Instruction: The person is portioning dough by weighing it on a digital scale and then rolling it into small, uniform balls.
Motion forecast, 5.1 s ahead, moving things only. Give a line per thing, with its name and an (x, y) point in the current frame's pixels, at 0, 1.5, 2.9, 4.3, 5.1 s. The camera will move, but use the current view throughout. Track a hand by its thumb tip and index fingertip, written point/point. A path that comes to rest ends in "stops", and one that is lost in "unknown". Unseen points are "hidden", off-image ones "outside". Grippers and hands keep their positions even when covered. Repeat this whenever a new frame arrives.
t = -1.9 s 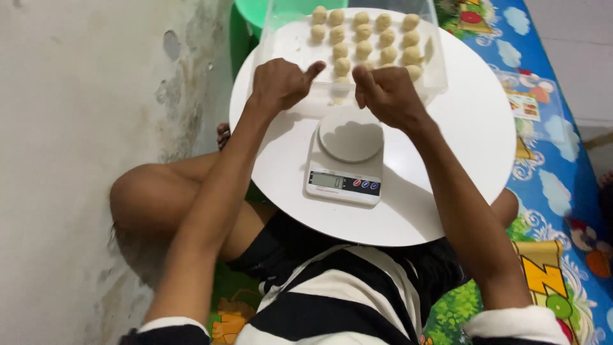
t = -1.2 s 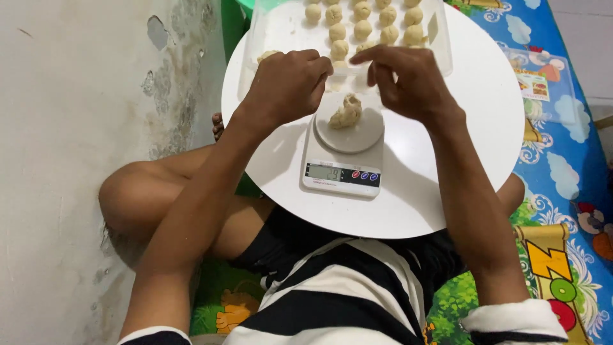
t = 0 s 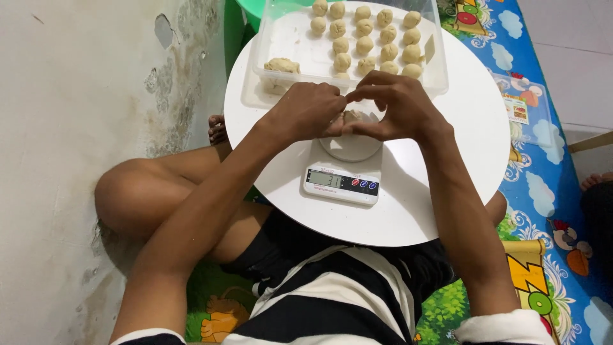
small portion of pale dough: (351, 121) (354, 135) stops
left hand: (343, 123)/(335, 113) (273, 50)/(293, 37) (282, 61)/(282, 48) (273, 33)/(271, 32) (277, 51)/(275, 55)
right hand: (345, 123)/(348, 102) (366, 90)/(395, 111) (356, 97)/(371, 110) (272, 42)/(276, 42) (345, 60)/(333, 73)

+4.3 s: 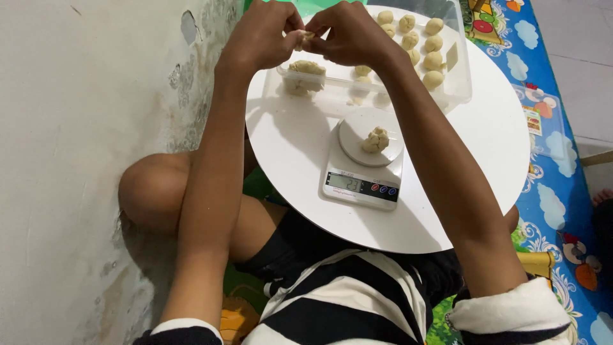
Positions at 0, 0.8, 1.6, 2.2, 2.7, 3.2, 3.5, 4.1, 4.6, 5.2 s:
small portion of pale dough: (375, 140) (375, 140) (375, 140) (375, 140) (381, 138) (391, 91) (374, 72) (383, 80) (387, 86) (393, 79)
left hand: (301, 35)/(299, 34) (302, 52)/(298, 56) (305, 42)/(316, 36) (375, 125)/(380, 104) (372, 145)/(383, 133) (385, 102)/(399, 76) (376, 82)/(383, 40) (384, 109)/(390, 69) (396, 103)/(387, 77) (396, 85)/(394, 54)
right hand: (300, 43)/(304, 43) (373, 65)/(359, 77) (407, 59)/(407, 64) (410, 71)/(412, 78) (415, 75)/(415, 85) (411, 55)/(376, 63) (376, 44)/(373, 89) (395, 67)/(382, 50) (399, 97)/(386, 49) (401, 80)/(397, 96)

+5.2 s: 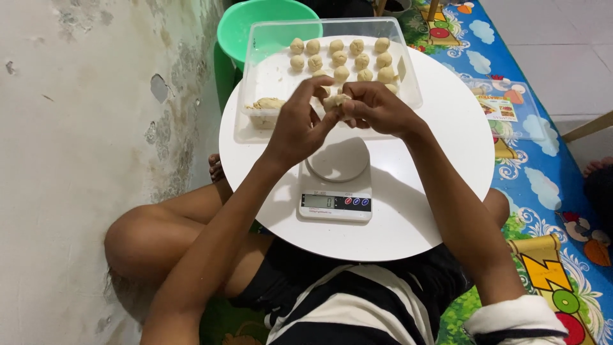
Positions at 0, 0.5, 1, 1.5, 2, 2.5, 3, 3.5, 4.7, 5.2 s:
small portion of pale dough: (336, 103) (335, 108) (326, 109) (318, 114) (318, 111) (328, 113) (318, 107) (327, 116) (303, 107) (318, 115)
left hand: (338, 108)/(330, 82) (349, 121)/(336, 95) (329, 104)/(327, 121) (340, 103)/(339, 126) (330, 106)/(323, 125) (333, 90)/(344, 122) (333, 100)/(338, 119) (327, 90)/(331, 134) (316, 103)/(316, 116) (300, 76)/(349, 105)
right hand: (343, 103)/(346, 116) (338, 101)/(348, 116) (343, 118)/(322, 106) (313, 122)/(313, 103) (313, 121)/(312, 87) (316, 125)/(315, 95) (321, 111)/(323, 107) (320, 136)/(313, 96) (316, 151)/(305, 82) (319, 113)/(315, 105)

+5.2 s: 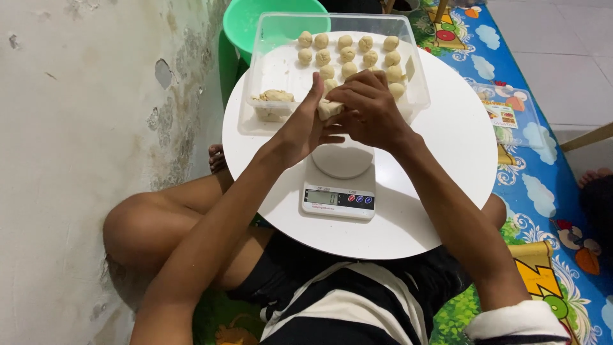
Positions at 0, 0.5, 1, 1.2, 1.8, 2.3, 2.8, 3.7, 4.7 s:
left hand: (315, 68)/(360, 101) (356, 104)/(343, 140) (314, 70)/(364, 98) (327, 78)/(368, 100) (327, 88)/(340, 110) (350, 89)/(350, 109) (331, 91)/(343, 128) (338, 97)/(334, 123) (337, 94)/(361, 103)
right hand: (329, 108)/(326, 99) (326, 147)/(324, 78) (331, 127)/(323, 97) (333, 118)/(327, 100) (325, 144)/(322, 85) (325, 109)/(326, 106) (325, 138)/(325, 85) (334, 135)/(328, 90) (332, 122)/(338, 100)

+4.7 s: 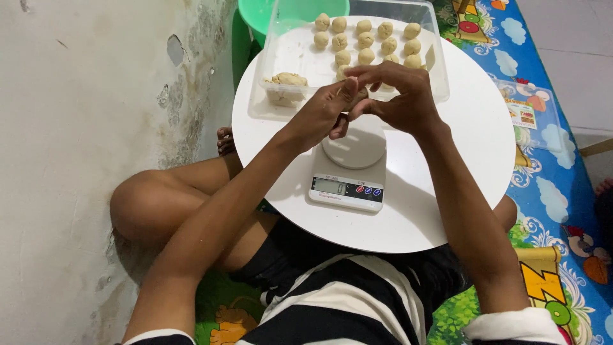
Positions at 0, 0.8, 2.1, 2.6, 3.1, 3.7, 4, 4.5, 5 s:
small portion of pale dough: (352, 94) (350, 110) (346, 81) (352, 88) (350, 89) (348, 89) (346, 93) (336, 96) (341, 100)
left hand: (354, 79)/(378, 92) (333, 60)/(374, 106) (351, 67)/(365, 88) (350, 81)/(346, 97) (368, 89)/(377, 117) (340, 62)/(358, 94) (329, 54)/(374, 73) (366, 82)/(354, 82) (341, 79)/(364, 84)
right hand: (346, 110)/(355, 87) (341, 100)/(337, 97) (344, 91)/(346, 69) (355, 109)/(343, 61) (338, 89)/(326, 86) (333, 112)/(332, 60) (329, 108)/(338, 77) (337, 101)/(340, 98) (332, 110)/(343, 60)

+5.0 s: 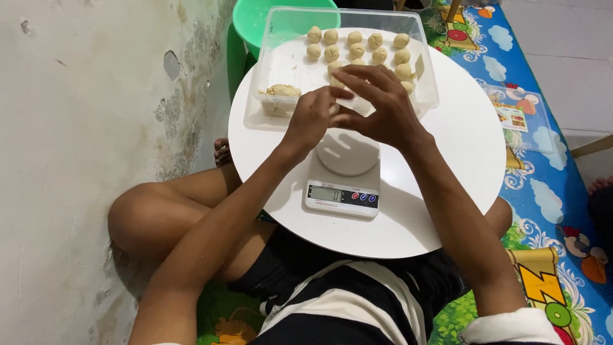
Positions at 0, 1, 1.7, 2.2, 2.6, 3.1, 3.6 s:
small portion of pale dough: (333, 109) (336, 107) (337, 102) (335, 101) (327, 96) (335, 105) (332, 96)
left hand: (332, 89)/(355, 93) (332, 64)/(368, 94) (333, 76)/(351, 97) (359, 99)/(341, 90) (342, 95)/(343, 92) (341, 75)/(356, 90) (342, 89)/(355, 96)
right hand: (324, 119)/(333, 71) (325, 117)/(338, 107) (320, 117)/(327, 86) (337, 102)/(344, 104) (327, 108)/(354, 118) (329, 105)/(335, 91) (325, 118)/(334, 80)

